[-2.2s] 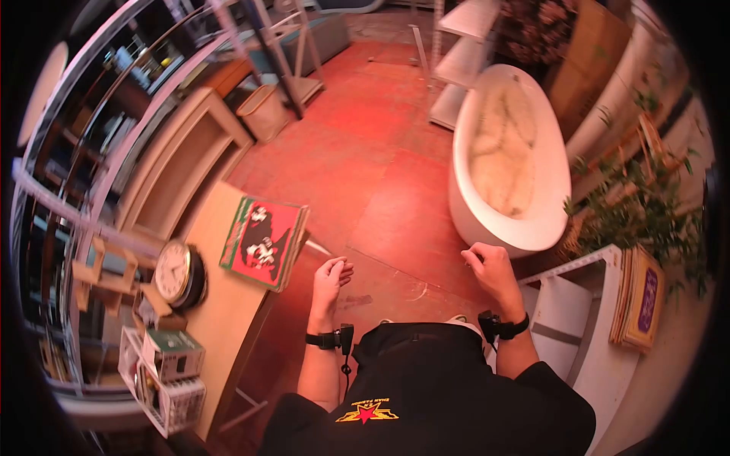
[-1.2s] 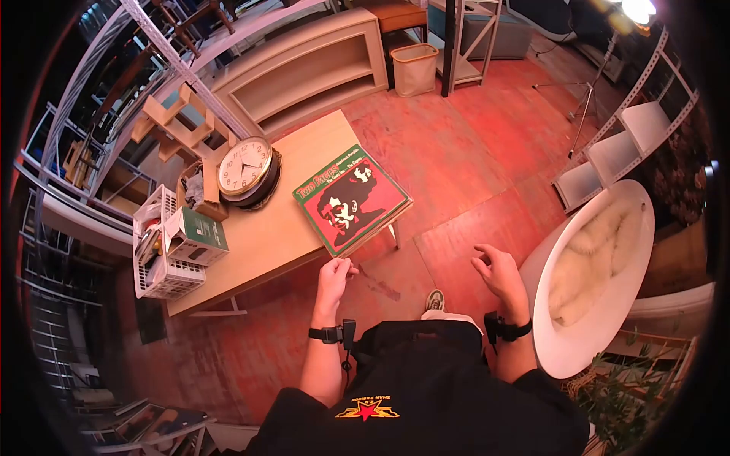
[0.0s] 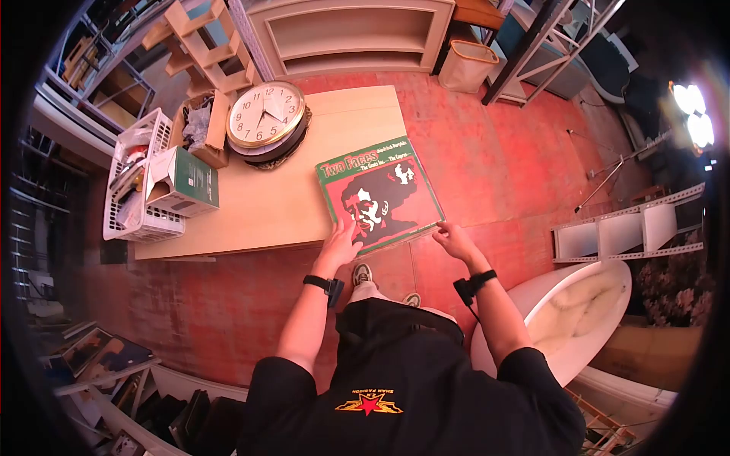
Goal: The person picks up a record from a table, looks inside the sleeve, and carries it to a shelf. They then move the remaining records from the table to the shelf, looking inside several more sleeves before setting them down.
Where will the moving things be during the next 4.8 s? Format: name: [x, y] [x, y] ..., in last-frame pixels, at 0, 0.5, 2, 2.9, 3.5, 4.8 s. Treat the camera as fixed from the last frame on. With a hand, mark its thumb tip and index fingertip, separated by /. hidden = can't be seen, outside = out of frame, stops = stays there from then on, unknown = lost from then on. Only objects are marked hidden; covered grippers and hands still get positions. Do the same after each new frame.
green and red Two Faces record: [380, 194] [378, 194] [380, 193] [381, 187] [336, 197] [382, 197]
left hand: [361, 242]/[352, 219] [359, 251]/[353, 219] [371, 251]/[361, 220] [373, 250]/[359, 216] [342, 207]/[326, 181] [342, 209]/[344, 204]
right hand: [433, 235]/[435, 225] [415, 228]/[434, 211] [415, 229]/[441, 203] [432, 209]/[435, 209] [361, 254]/[351, 218] [430, 226]/[436, 217]

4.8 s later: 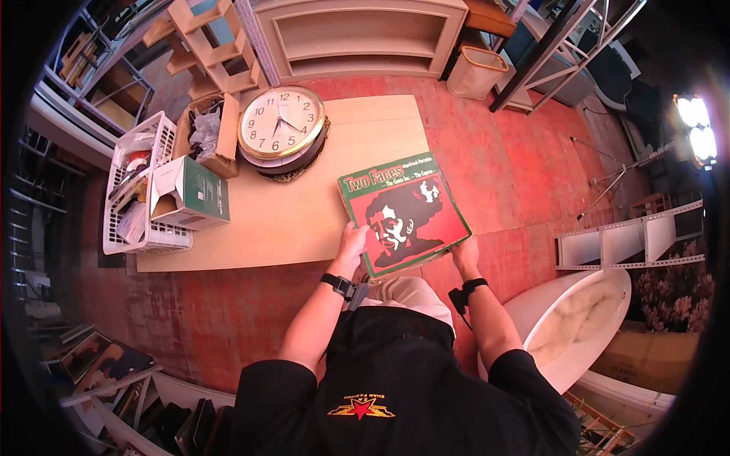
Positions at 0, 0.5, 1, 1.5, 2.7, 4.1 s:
green and red Two Faces record: [404, 213] [407, 212] [439, 216] [457, 189] [300, 234] [282, 235]
red Rock Circus record: hidden hidden [372, 222] [387, 218] [402, 214] [391, 203]
left hand: [366, 226]/[366, 221] [362, 222]/[365, 220] [373, 221]/[378, 219] [362, 222]/[363, 217] [295, 244]/[281, 230] [379, 213]/[372, 181]
right hand: [451, 242]/[457, 233] [455, 236]/[460, 234] [500, 241]/[489, 239] [501, 236]/[498, 237] [449, 246]/[464, 229] [455, 230]/[457, 225]

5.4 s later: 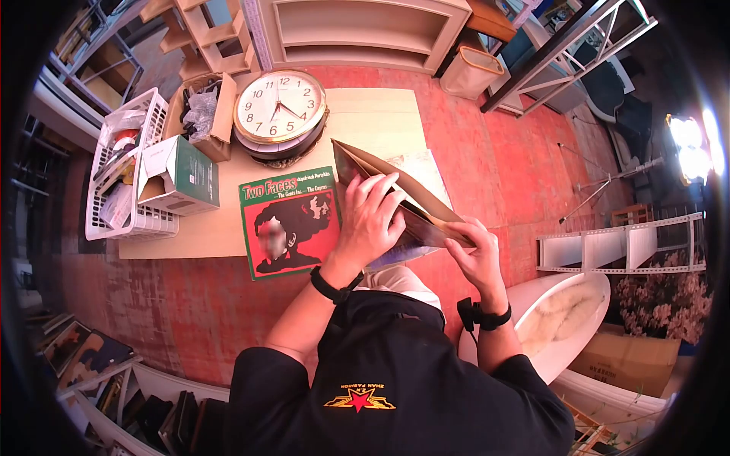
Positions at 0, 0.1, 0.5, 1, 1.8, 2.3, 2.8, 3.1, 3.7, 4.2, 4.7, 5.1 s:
red Rock Circus record: [401, 199] [401, 199] [400, 192] [396, 187] [282, 227] [291, 226] stops
beige Das Festtagskonzert record with purple lettering: [417, 177] [417, 177] [417, 177] [417, 177] [399, 207] [401, 208] [398, 209] [396, 209] [398, 208] stops
left hand: [397, 213]/[401, 193] [397, 212]/[399, 195] [398, 221]/[400, 187] [346, 228]/[344, 215] [247, 267]/[241, 256] [253, 263]/[250, 252] [255, 256]/[243, 246] [305, 239]/[294, 221] [337, 251]/[322, 226] stops
right hand: [446, 244]/[449, 225] [447, 238]/[457, 210] [457, 225]/[454, 211] [465, 215]/[465, 203] [428, 257]/[438, 231] [430, 256]/[438, 231] [435, 247]/[443, 228] [435, 243]/[453, 223] [438, 243]/[460, 222] stops

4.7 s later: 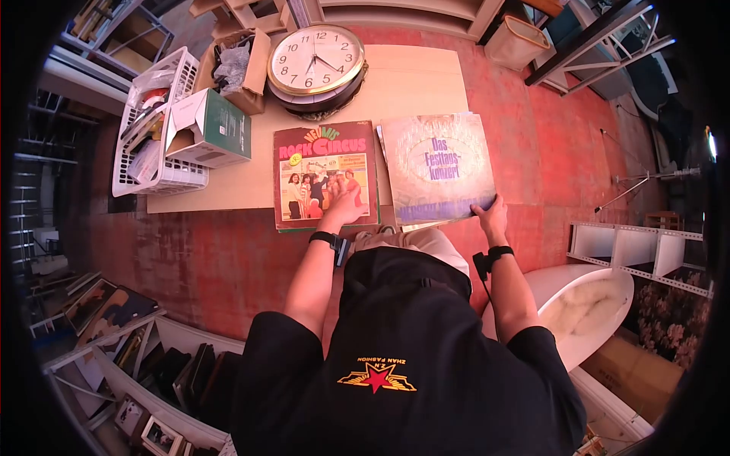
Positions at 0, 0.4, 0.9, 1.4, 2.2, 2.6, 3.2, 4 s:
beige Das Festtagskonzert record with purple lettering: [439, 166] [439, 167] [435, 167] [462, 105] [485, 143] [471, 144] [401, 162] [325, 182]
left hand: [367, 207]/[357, 184] [369, 207]/[358, 185] [369, 207]/[359, 184] [359, 208]/[351, 191] [381, 235]/[367, 228] [372, 236]/[362, 233] [373, 196]/[371, 187] [314, 221]/[297, 224]
right hand: [474, 207]/[497, 195] [473, 208]/[497, 195] [481, 202]/[493, 201] [524, 159]/[517, 157] [529, 162]/[525, 163] [512, 172]/[507, 173] [465, 198]/[456, 197] [486, 185]/[489, 176]

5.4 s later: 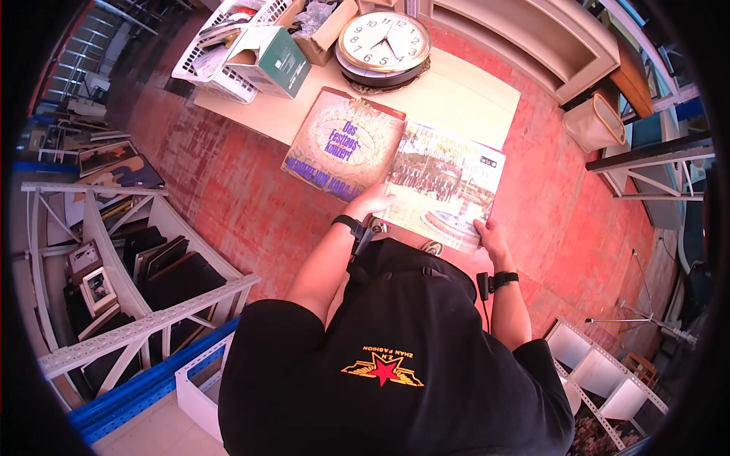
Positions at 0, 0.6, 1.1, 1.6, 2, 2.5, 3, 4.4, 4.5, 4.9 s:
record with mariachi band and fountain photo: [440, 186] [448, 180] [509, 181] [486, 163] [490, 165] [495, 167] [494, 167] [424, 134] [400, 130] [336, 148]
left hand: [394, 196]/[396, 195] [402, 189]/[409, 178] [424, 172]/[422, 159] [507, 174]/[476, 123] [508, 175]/[487, 127] [490, 173]/[499, 132] [491, 172]/[501, 150] [357, 166]/[359, 180] [328, 159]/[337, 158] [299, 180]/[299, 174]
right hand: [476, 219]/[475, 223] [499, 211]/[491, 207] [541, 207]/[541, 213] [501, 209]/[495, 190] [506, 206]/[512, 176] [520, 204]/[517, 175] [515, 204]/[515, 173] [475, 166]/[470, 149] [453, 161]/[447, 145] [398, 185]/[393, 181]

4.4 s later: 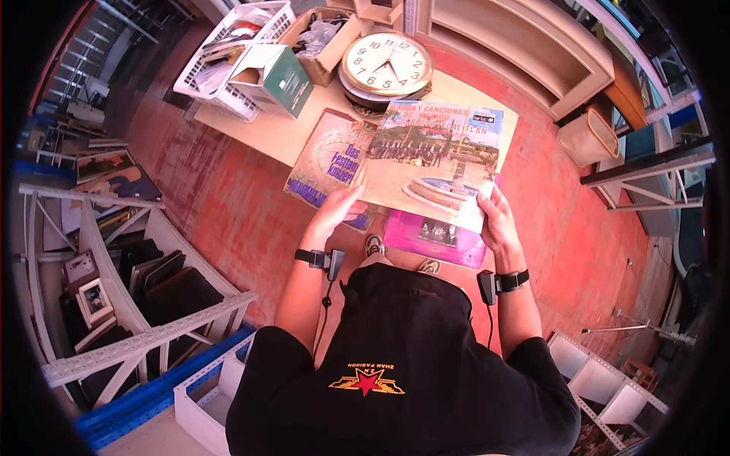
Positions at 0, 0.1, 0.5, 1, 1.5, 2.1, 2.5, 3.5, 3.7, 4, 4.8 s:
record with mariachi band and fountain photo: [430, 162] [407, 158] [340, 171] [342, 169] [345, 164] stops
magenta record with black-and-white photos: [433, 235] [433, 235] [433, 235] [433, 235] [433, 235] [429, 199] [442, 203] [494, 209] [530, 213] [585, 223] [570, 225]
left hand: [363, 192]/[364, 204] [334, 184]/[342, 183] [303, 202]/[302, 196] [307, 194]/[306, 198] [318, 190]/[327, 193] [363, 200]/[365, 210] [408, 215]/[399, 209] [435, 220]/[420, 203] [458, 209]/[448, 185] [478, 187]/[491, 179] [463, 188]/[461, 191]
right hand: [479, 194]/[473, 177] [458, 189]/[452, 173] [402, 210]/[397, 205] [448, 230]/[452, 210] [443, 235]/[448, 213] [467, 239]/[491, 236] [471, 239]/[488, 238] [498, 222]/[498, 224] [508, 216]/[509, 216] [496, 226]/[500, 223] [498, 232]/[488, 215]

